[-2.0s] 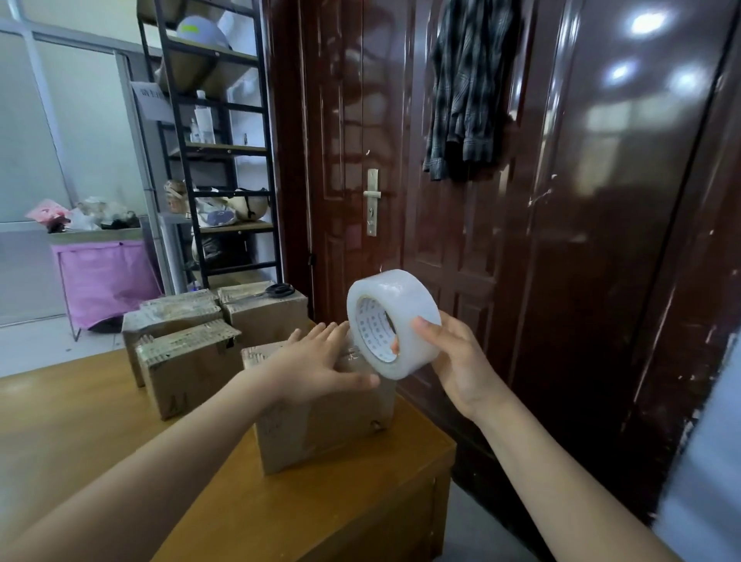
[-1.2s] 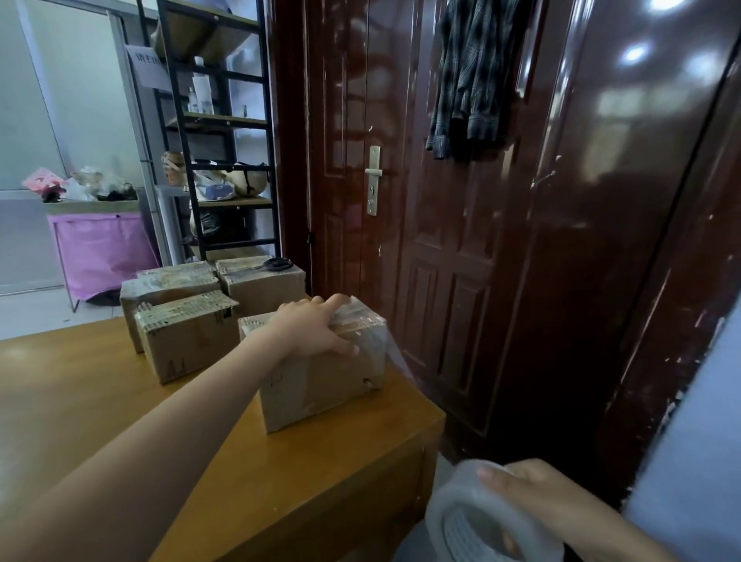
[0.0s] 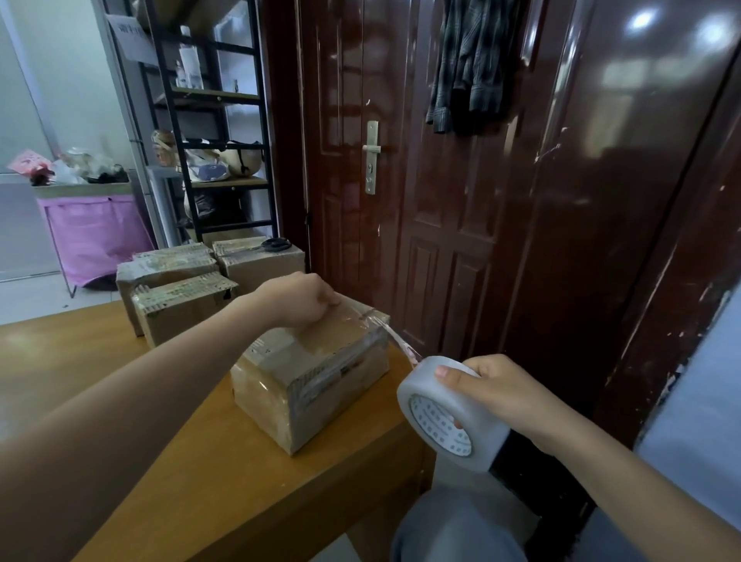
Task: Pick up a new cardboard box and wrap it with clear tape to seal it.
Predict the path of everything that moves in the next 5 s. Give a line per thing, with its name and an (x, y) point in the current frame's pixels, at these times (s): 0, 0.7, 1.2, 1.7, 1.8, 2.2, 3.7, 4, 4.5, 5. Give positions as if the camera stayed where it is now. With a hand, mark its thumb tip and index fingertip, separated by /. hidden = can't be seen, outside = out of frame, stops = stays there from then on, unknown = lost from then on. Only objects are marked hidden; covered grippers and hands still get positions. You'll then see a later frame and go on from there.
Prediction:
taped cardboard box: (310, 371) (315, 351) (305, 342) (305, 343) (304, 341) (301, 342) (297, 350) (303, 348) (303, 338) (303, 340)
roll of clear tape: (452, 414) (438, 341) (389, 282) (366, 259) (364, 257) (398, 342) (417, 368) (431, 350) (392, 285) (348, 260)
left hand: (329, 299)/(343, 302) (345, 309)/(345, 328) (317, 280)/(342, 270) (345, 326)/(327, 274) (342, 324)/(323, 279) (343, 320)/(322, 275) (352, 325)/(318, 307) (344, 308)/(320, 308) (320, 279)/(319, 265) (329, 328)/(312, 274)
right hand: (429, 370)/(455, 397) (417, 290)/(435, 322) (391, 242)/(387, 269) (375, 220)/(371, 249) (370, 215)/(370, 243) (377, 293)/(394, 329) (418, 314)/(436, 354) (417, 310)/(443, 332) (407, 239)/(401, 272) (353, 224)/(350, 250)

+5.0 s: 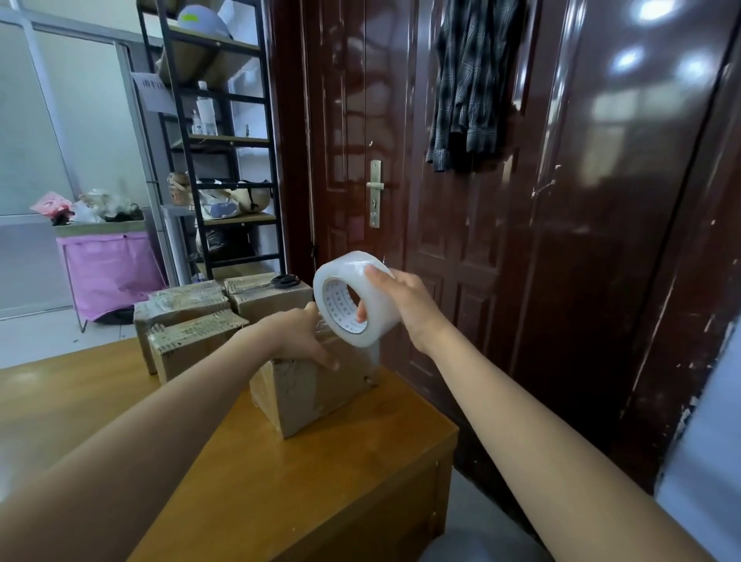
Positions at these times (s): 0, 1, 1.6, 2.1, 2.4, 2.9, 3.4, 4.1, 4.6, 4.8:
taped cardboard box: (313, 377) (314, 369) (319, 395) (325, 385) (308, 380) (308, 387) (309, 379) (306, 371) (295, 400) (294, 401)
roll of clear tape: (357, 299) (472, 406) (449, 402) (440, 356) (391, 309) (355, 295) (420, 405) (462, 423) (425, 411) (426, 410)
left hand: (338, 365)/(321, 311) (329, 335)/(322, 329) (313, 345)/(334, 338) (363, 350)/(342, 344) (327, 333)/(322, 311) (349, 350)/(321, 306) (351, 348)/(321, 314) (343, 321)/(320, 326) (298, 338)/(316, 332) (312, 330)/(310, 338)
right hand: (361, 266)/(358, 289) (421, 359)/(477, 367) (397, 358)/(445, 364) (437, 327)/(434, 341) (388, 274)/(383, 280) (370, 254)/(365, 275) (397, 358)/(408, 381) (413, 359)/(466, 377) (386, 357)/(427, 378) (390, 355)/(426, 379)

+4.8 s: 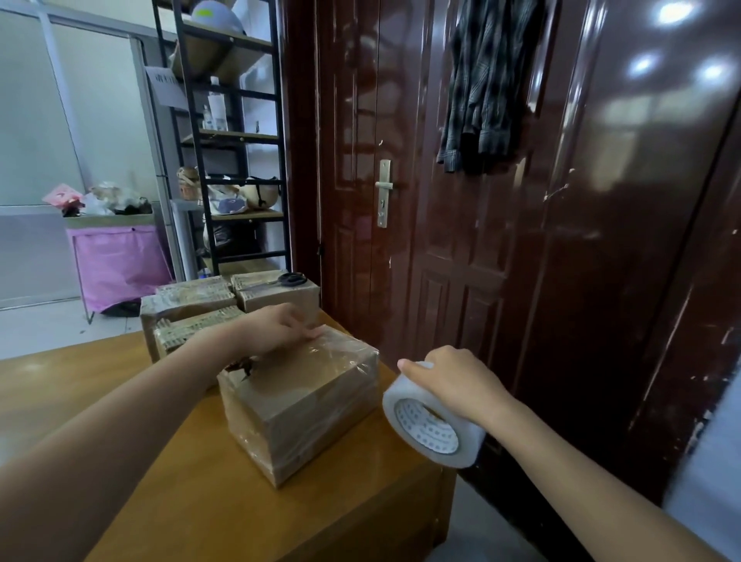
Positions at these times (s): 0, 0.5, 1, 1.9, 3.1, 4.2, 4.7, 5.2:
taped cardboard box: (299, 401) (302, 405) (305, 408) (308, 393) (318, 385) (308, 389) (311, 373) (299, 372)
roll of clear tape: (433, 416) (438, 418) (441, 419) (368, 301) (498, 468) (420, 394) (407, 329) (347, 284)
left hand: (319, 330)/(316, 338) (355, 379)/(348, 325) (358, 396)/(379, 340) (322, 328)/(326, 317) (353, 365)/(328, 324) (334, 337)/(347, 331) (338, 338)/(343, 313) (337, 345)/(307, 305)
right hand: (397, 358)/(434, 384) (411, 356)/(450, 384) (418, 356)/(457, 386) (380, 266)/(373, 291) (445, 392)/(478, 441) (382, 340)/(406, 367) (399, 302)/(397, 310) (353, 254)/(348, 272)

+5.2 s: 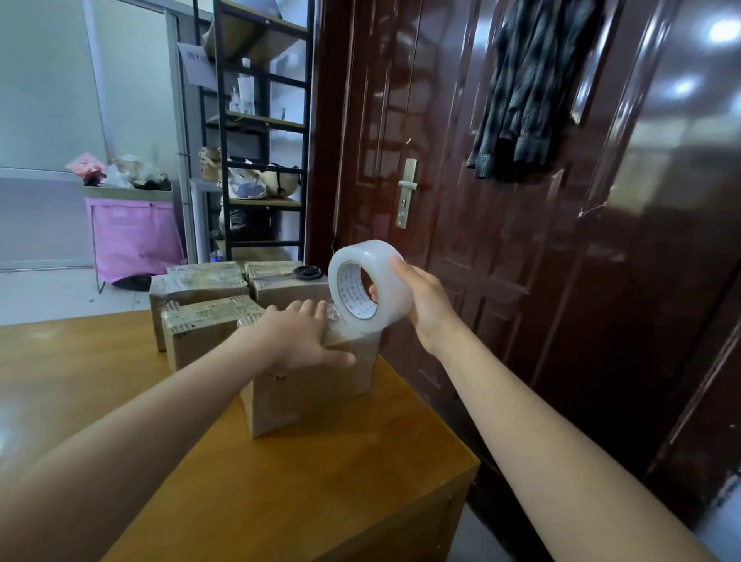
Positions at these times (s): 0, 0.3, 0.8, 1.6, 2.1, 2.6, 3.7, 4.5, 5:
taped cardboard box: (309, 373) (312, 374) (314, 371) (310, 383) (307, 404) (317, 400) (318, 395) (302, 381) (303, 393)
roll of clear tape: (370, 286) (367, 288) (463, 473) (452, 462) (442, 463) (448, 361) (410, 370) (436, 421) (408, 416)
left hand: (353, 350)/(324, 303) (351, 349)/(325, 292) (355, 346)/(342, 297) (347, 330)/(325, 354) (326, 337)/(335, 339) (366, 355)/(352, 371) (367, 379)/(338, 337) (336, 329)/(321, 310) (352, 352)/(325, 330)
right hand: (381, 254)/(373, 273) (375, 248)/(366, 270) (410, 389)/(439, 437) (386, 379)/(436, 405) (384, 390)/(441, 407) (416, 282)/(429, 317) (397, 325)/(396, 356) (403, 356)/(456, 383) (385, 356)/(425, 380)

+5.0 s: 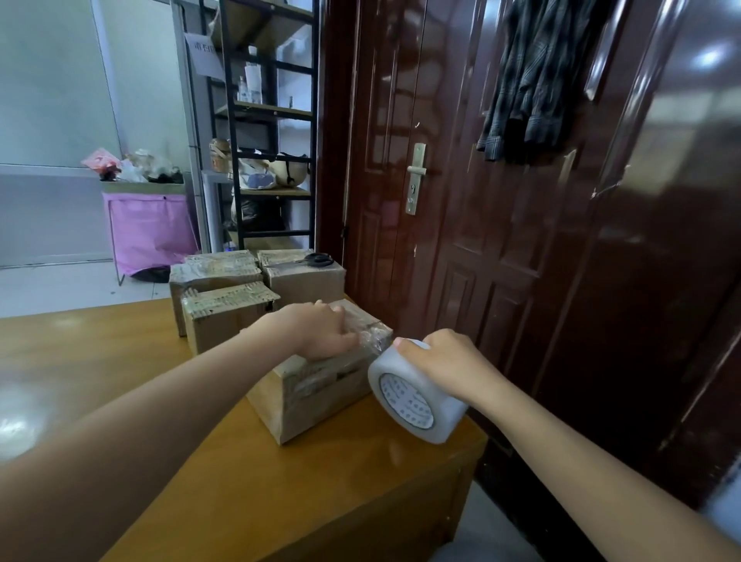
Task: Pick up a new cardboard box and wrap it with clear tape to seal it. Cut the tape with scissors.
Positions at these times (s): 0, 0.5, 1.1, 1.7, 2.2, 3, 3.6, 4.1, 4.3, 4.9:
taped cardboard box: (317, 373) (319, 371) (316, 353) (305, 341) (308, 338) (311, 337) (309, 344) stops
roll of clear tape: (417, 392) (420, 430) (399, 403) stops
black-handled scissors: (309, 260) (309, 260) (309, 260) (309, 260) (305, 261) (420, 321) (425, 323) (417, 334) (407, 333) (412, 336)
left hand: (362, 333)/(336, 314) (372, 354)/(341, 304) (383, 324)/(354, 313) (382, 332)/(364, 289) (385, 334)/(365, 292) (388, 333)/(371, 303) (387, 345)/(364, 305) stops
right hand: (395, 337)/(433, 359) (384, 351)/(411, 380) (380, 336)/(393, 365) (346, 260)/(344, 265) (327, 255)/(318, 258) (401, 328)/(426, 302) (421, 341)/(441, 305) (428, 352)/(424, 316) stops

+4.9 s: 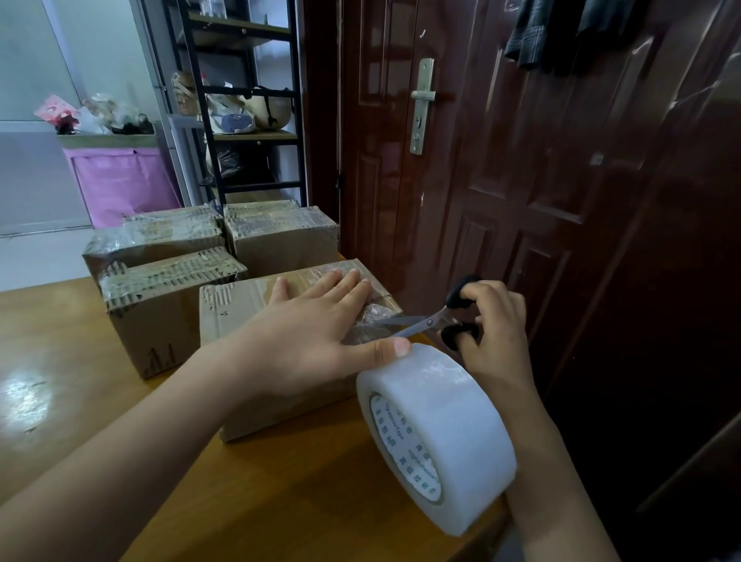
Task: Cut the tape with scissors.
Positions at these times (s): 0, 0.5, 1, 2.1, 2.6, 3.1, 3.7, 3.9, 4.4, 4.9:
taped cardboard box: (292, 344) (293, 344) (293, 345) (292, 337) (289, 325) (293, 327) (295, 343) (303, 350) (308, 349) (310, 349)
roll of clear tape: (435, 437) (435, 437) (435, 437) (435, 437) (435, 437) (435, 437) (442, 441) (442, 444) (442, 446) (461, 465)
black-handled scissors: (438, 317) (441, 319) (442, 323) (388, 219) (300, 209) (301, 218) stops
left hand: (405, 343)/(375, 273) (406, 344)/(375, 275) (407, 343)/(375, 274) (405, 344)/(371, 274) (407, 342)/(370, 272) (408, 347)/(370, 272) (397, 305)/(388, 281) (380, 277)/(389, 277) (390, 316)/(384, 279) (386, 347)/(376, 276)
right hand: (455, 329)/(449, 295) (463, 328)/(458, 307) (464, 331)/(459, 312) (399, 241)/(414, 223) (321, 207)/(318, 196) (361, 212)/(378, 232) (391, 350)/(396, 357) (399, 349)/(402, 362) (394, 335)/(407, 350) (420, 344)/(425, 359)

